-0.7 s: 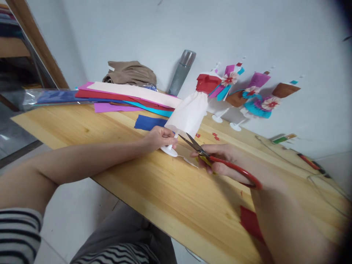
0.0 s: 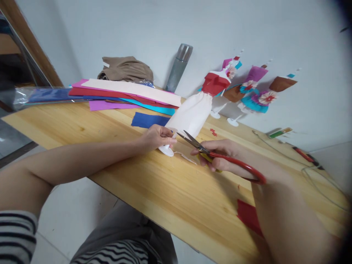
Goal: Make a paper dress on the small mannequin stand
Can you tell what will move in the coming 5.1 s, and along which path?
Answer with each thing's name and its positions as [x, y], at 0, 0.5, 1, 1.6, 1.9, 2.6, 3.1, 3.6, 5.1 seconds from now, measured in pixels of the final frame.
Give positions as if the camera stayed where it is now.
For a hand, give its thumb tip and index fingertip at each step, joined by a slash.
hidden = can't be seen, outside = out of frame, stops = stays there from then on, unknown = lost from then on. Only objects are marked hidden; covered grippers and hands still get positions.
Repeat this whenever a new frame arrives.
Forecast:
right hand: [208, 162]/[193, 161] [211, 164]/[195, 162] [212, 164]/[197, 163] [215, 171]/[194, 165] [220, 170]/[195, 165] [212, 162]/[193, 162] [209, 163]/[196, 164] [214, 162]/[195, 161] [211, 164]/[199, 166]

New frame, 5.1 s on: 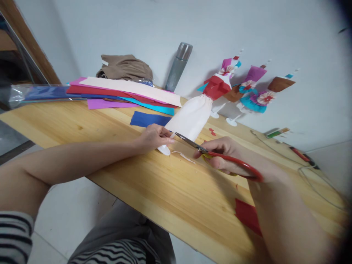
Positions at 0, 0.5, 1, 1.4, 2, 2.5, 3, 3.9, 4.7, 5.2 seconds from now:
small mannequin in red and white paper dress: [194, 113] [193, 112] [191, 109] [195, 110] [181, 97] [193, 108] [189, 108] [195, 112] [197, 113] [198, 117]
scissors with red and yellow handles: [211, 154] [213, 157] [215, 160] [217, 162] [215, 165] [224, 161] [222, 160] [224, 154] [227, 155] [226, 157]
left hand: [175, 142]/[171, 143] [174, 141]/[170, 141] [174, 137]/[169, 137] [175, 136]/[167, 137] [169, 125]/[165, 129] [173, 129]/[168, 136] [174, 128]/[169, 132] [179, 133]/[173, 137] [179, 135]/[173, 140] [179, 136]/[173, 142]

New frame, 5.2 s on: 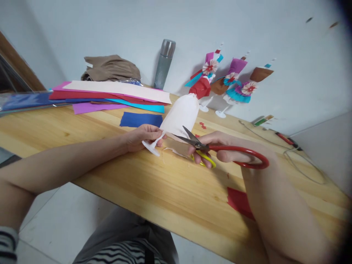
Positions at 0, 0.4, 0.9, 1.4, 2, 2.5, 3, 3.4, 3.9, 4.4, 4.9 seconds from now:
right hand: [224, 159]/[190, 157] [213, 161]/[191, 158] [214, 161]/[192, 156] [212, 161]/[193, 157] [212, 159]/[194, 158] [218, 163]/[195, 159] [218, 160]/[190, 160] [216, 162]/[192, 162] [214, 162]/[189, 161] stops

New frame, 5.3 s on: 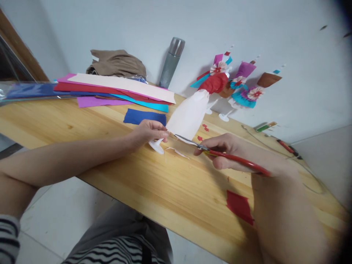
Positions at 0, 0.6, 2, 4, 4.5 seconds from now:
small mannequin in red and white paper dress: [192, 111] [192, 111] [193, 109] [192, 110] [184, 107]
scissors with red and yellow handles: [213, 153] [212, 153] hidden [203, 152] [208, 157]

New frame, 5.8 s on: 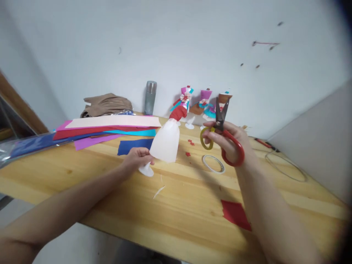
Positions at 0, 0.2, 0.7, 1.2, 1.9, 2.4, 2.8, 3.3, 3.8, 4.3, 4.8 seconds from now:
small mannequin in red and white paper dress: [167, 139] [168, 141] [179, 150] [181, 152] [187, 149] [193, 87] [206, 85] [200, 83] [198, 78] [207, 91] [209, 96]
scissors with red and yellow handles: [221, 133] [220, 130] [229, 127] [225, 130] [240, 120] [244, 112] [219, 119] [221, 117] [216, 134] [221, 135] [221, 136]
left hand: [154, 160]/[151, 162] [157, 161]/[152, 165] [160, 165]/[155, 168] [161, 164]/[156, 166] [168, 164]/[160, 171] [186, 114]/[179, 124] [197, 109]/[192, 120] [191, 108]/[188, 118] [186, 102]/[184, 112] [193, 112]/[189, 122] [197, 116]/[191, 125]
right hand: [207, 133]/[206, 128] [210, 126]/[209, 124] [222, 120]/[216, 121] [210, 129]/[212, 126] [220, 120]/[224, 119] [228, 107]/[230, 107] [209, 115]/[209, 115] [210, 116]/[211, 116] [210, 141]/[199, 134] [211, 140]/[204, 136] [211, 141]/[210, 146]

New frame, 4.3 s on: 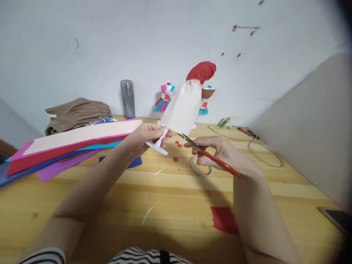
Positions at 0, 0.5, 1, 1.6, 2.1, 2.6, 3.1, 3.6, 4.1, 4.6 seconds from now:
small mannequin in red and white paper dress: [184, 103] [187, 109] [188, 112] [188, 113] [187, 112] [186, 111] [186, 110] [184, 108] [188, 110] [189, 110]
left hand: [170, 131]/[168, 140] [175, 136]/[171, 142] [174, 138]/[170, 144] [173, 138]/[166, 146] [173, 137]/[169, 142] [174, 136]/[168, 143] [174, 135]/[170, 142] [174, 134]/[168, 143] [176, 136]/[174, 143] [176, 137]/[171, 145]
right hand: [194, 162]/[186, 152] [193, 164]/[194, 162] [194, 162]/[195, 163] [195, 164]/[192, 162] [195, 164]/[194, 163] [194, 164]/[194, 161] [199, 165]/[192, 161] stops

